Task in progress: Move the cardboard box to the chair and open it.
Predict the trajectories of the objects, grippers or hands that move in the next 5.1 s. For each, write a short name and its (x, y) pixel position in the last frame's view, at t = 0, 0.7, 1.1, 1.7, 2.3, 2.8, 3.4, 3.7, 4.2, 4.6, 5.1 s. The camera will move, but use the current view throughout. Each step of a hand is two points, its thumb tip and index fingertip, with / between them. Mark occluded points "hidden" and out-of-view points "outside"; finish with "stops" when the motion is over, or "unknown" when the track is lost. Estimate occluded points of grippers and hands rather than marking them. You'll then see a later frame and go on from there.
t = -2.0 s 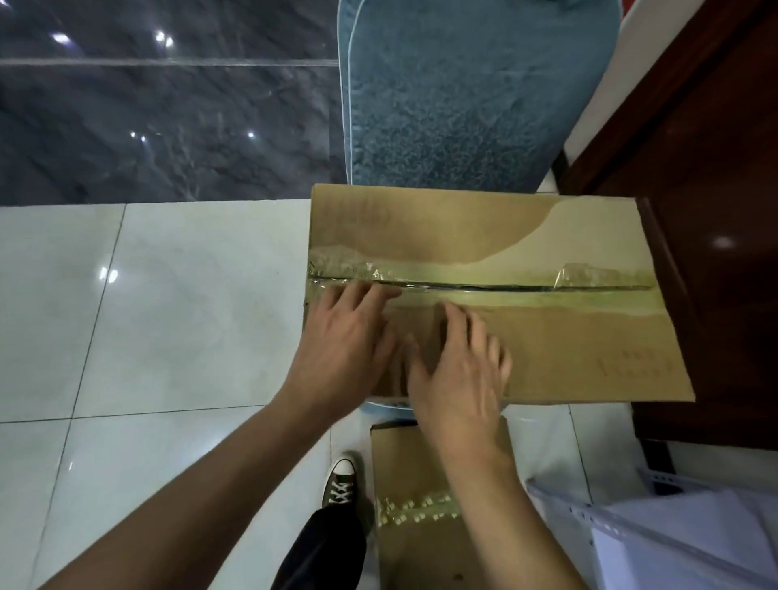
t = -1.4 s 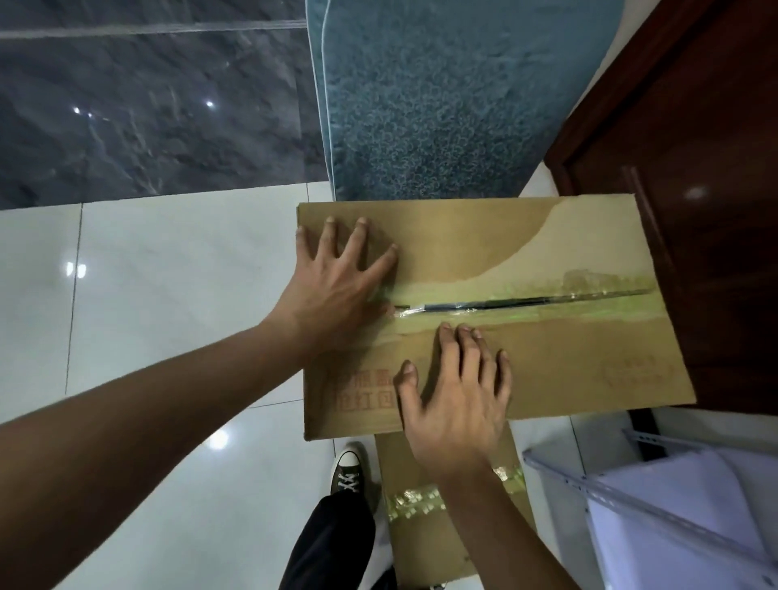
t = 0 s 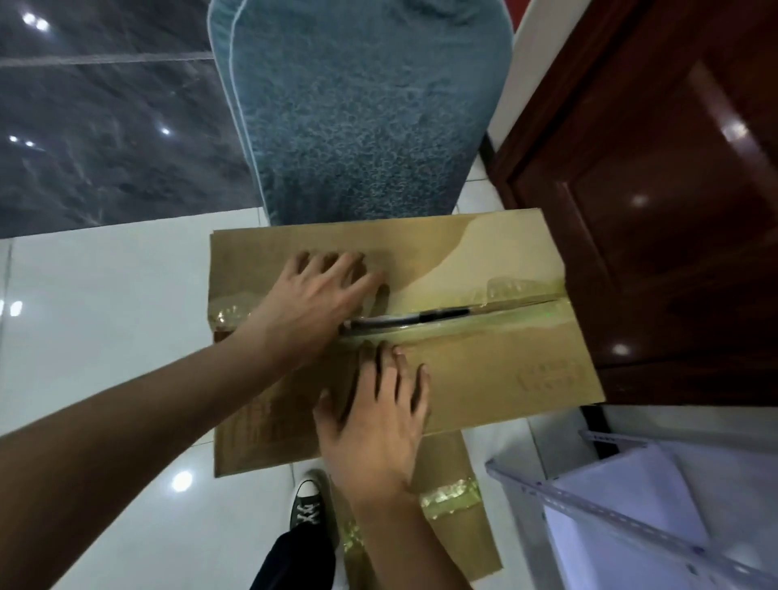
large brown cardboard box: (395, 331) (374, 329) (400, 336) (384, 311) (405, 308) (409, 309) (402, 306) (400, 331) (403, 347) (407, 337) (407, 335)
left hand: (350, 316)/(384, 267) (516, 286)/(550, 237) (559, 221)/(582, 212) (339, 231)/(371, 170) (252, 252)/(260, 212) (246, 253)/(260, 212) (251, 248)/(260, 207) (257, 247)/(257, 207) (340, 354)/(347, 308) (396, 425)/(402, 398) (413, 438)/(399, 432)
right hand: (330, 392)/(370, 354) (505, 359)/(559, 332) (505, 358)/(561, 334) (506, 359)/(556, 332) (469, 357)/(492, 306) (217, 339)/(251, 344) (212, 352)/(225, 386) (180, 512)/(211, 530) (341, 528)/(354, 488) (448, 423)/(452, 399) (439, 407)/(480, 380)

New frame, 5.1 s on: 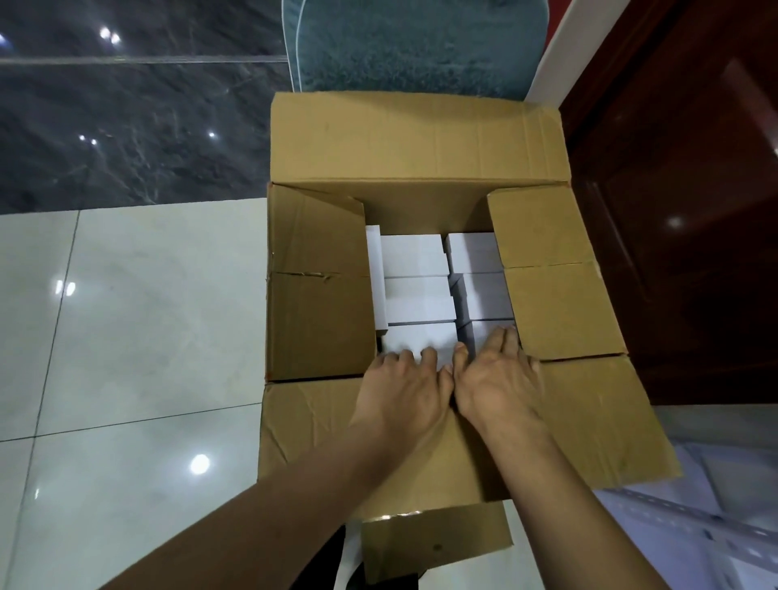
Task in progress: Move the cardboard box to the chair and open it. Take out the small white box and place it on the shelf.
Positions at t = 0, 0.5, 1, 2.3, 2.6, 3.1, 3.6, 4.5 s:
large brown cardboard box: (438, 286) (441, 285) (457, 292) (438, 281) (438, 272) stops
small white box with logo: (376, 276) (376, 276) (376, 276) (376, 276) (376, 276) (345, 281) (353, 282) (352, 276)
left hand: (440, 361)/(425, 364) (461, 362)/(444, 359) (483, 374)/(447, 348) (313, 332)/(281, 286) (355, 311)/(329, 272) (359, 301)/(296, 272) (369, 287)/(320, 302) (367, 277)/(313, 258)
right hand: (464, 343)/(505, 327) (500, 339)/(547, 305) (568, 351)/(613, 313) (564, 331)/(612, 308) (515, 309)/(539, 282) (445, 304)/(439, 282) (439, 311)/(431, 282) (426, 319)/(425, 283)

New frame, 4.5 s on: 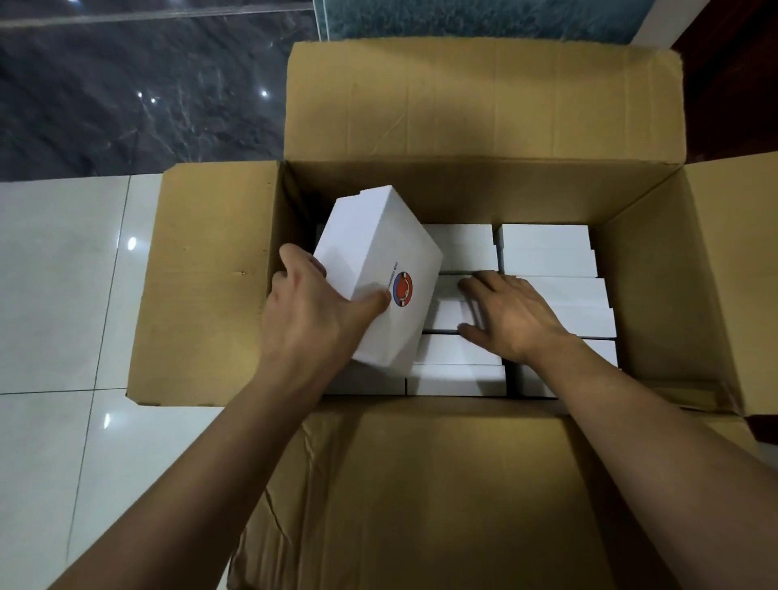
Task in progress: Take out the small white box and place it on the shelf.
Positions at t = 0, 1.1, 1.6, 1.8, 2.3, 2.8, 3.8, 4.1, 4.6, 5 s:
small white box with logo: (377, 280) (272, 295) (289, 287) (300, 301) hidden hidden hidden hidden hidden hidden
small white box with logo: (457, 304) (451, 309) (465, 312) (465, 313) (516, 315) outside hidden hidden hidden hidden
left hand: (389, 292)/(324, 265) (376, 314)/(306, 276) (377, 316)/(307, 274) (378, 317)/(309, 276) (405, 331)/(313, 275) (553, 468)/(323, 366) unknown
right hand: (464, 332)/(466, 286) (472, 338)/(452, 282) (475, 348)/(473, 279) (463, 344)/(474, 279) (507, 363)/(539, 267) (710, 474)/outside unknown

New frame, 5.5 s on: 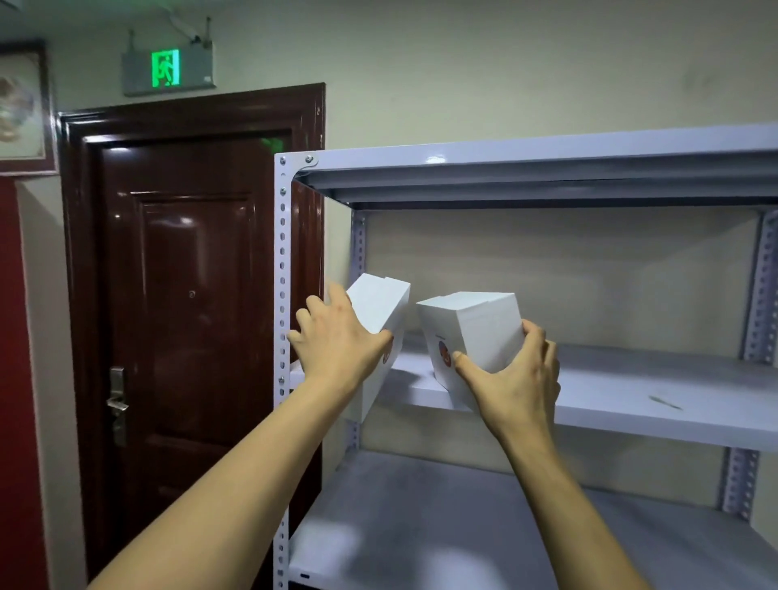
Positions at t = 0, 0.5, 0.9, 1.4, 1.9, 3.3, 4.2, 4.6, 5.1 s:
small white box with logo: (374, 331) (383, 346) (380, 345) (390, 337) (382, 348) (376, 364) (377, 356) (379, 344) (378, 334)
small white box with logo: (470, 344) (488, 351) (483, 353) (475, 333) (438, 294) (381, 311) (386, 307) (383, 303) (379, 299)
left hand: (383, 334)/(344, 310) (405, 316)/(366, 307) (393, 306)/(376, 295) (371, 284)/(373, 296) (341, 315)/(349, 334) (341, 325)/(339, 324) (337, 326)/(340, 324) (341, 318)/(342, 317) (346, 318)/(343, 314)
right hand: (455, 355)/(517, 323) (475, 354)/(547, 297) (477, 340)/(517, 301) (465, 316)/(493, 286) (413, 293)/(428, 252) (407, 319)/(420, 320) (415, 334)/(415, 336) (415, 327)/(416, 335) (409, 323)/(409, 322)

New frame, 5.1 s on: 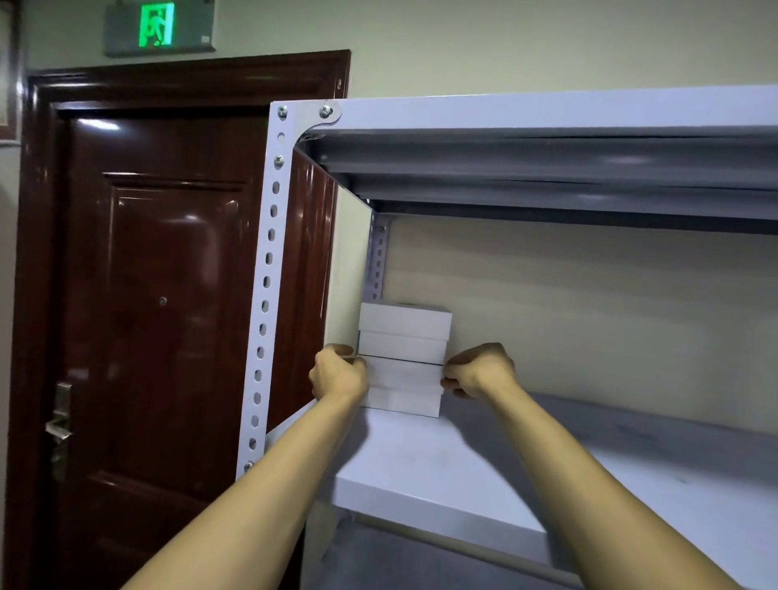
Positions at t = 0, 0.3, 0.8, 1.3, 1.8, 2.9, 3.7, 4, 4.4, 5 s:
small white box with logo: (402, 386) (402, 378) (397, 375) (382, 378) (382, 378) (382, 378) (382, 378) hidden hidden hidden
left hand: (358, 360)/(353, 353) (366, 360)/(359, 352) (380, 380)/(367, 364) (384, 379)/(381, 349) (391, 403)/(400, 375) outside outside outside unknown
right hand: (448, 373)/(448, 371) (434, 364)/(439, 368) (421, 372)/(426, 372) (430, 374)/(444, 352) (440, 399)/(443, 366) outside outside outside outside outside

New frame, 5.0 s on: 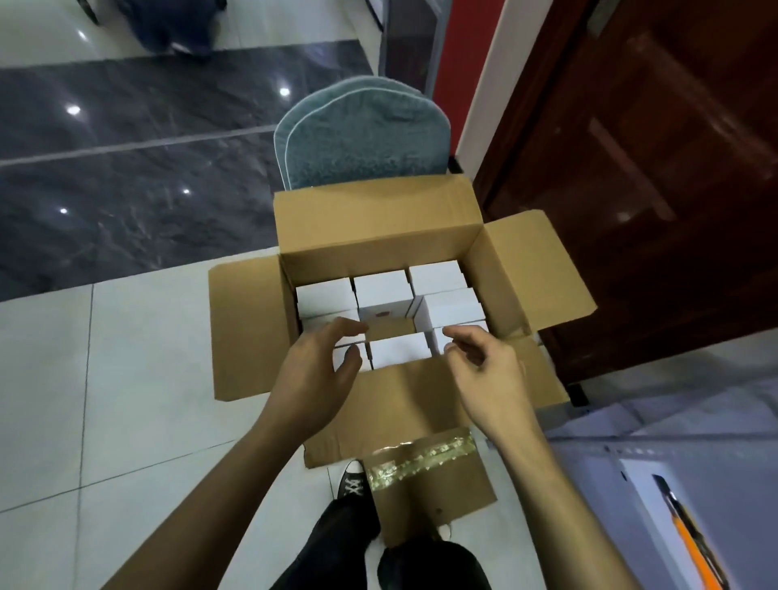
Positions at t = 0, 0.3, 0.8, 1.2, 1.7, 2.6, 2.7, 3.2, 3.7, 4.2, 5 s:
small white box with logo: (346, 359) (346, 359) (346, 359) (346, 359) (345, 346) (344, 349) (344, 349) (345, 331) (350, 308) (376, 293) outside
small white box with logo: (400, 350) (400, 350) (400, 350) (400, 350) (396, 341) (397, 344) (400, 344) (402, 330) (422, 299) (466, 297) outside
left hand: (356, 348)/(367, 327) (344, 358)/(350, 339) (350, 349)/(358, 338) (345, 358)/(353, 350) (341, 373)/(349, 345) (342, 370)/(355, 336) (341, 370)/(354, 338) (345, 367)/(357, 323) (357, 350)/(362, 288) (387, 335)/(386, 259) (600, 508)/(614, 357)
right hand: (448, 347)/(440, 333) (422, 343)/(414, 333) (412, 327)/(398, 326) (410, 349)/(384, 340) (408, 364)/(389, 330) (407, 361)/(388, 327) (410, 360)/(390, 326) (418, 349)/(403, 307) (439, 325)/(431, 272) (476, 332)/(498, 262) outside

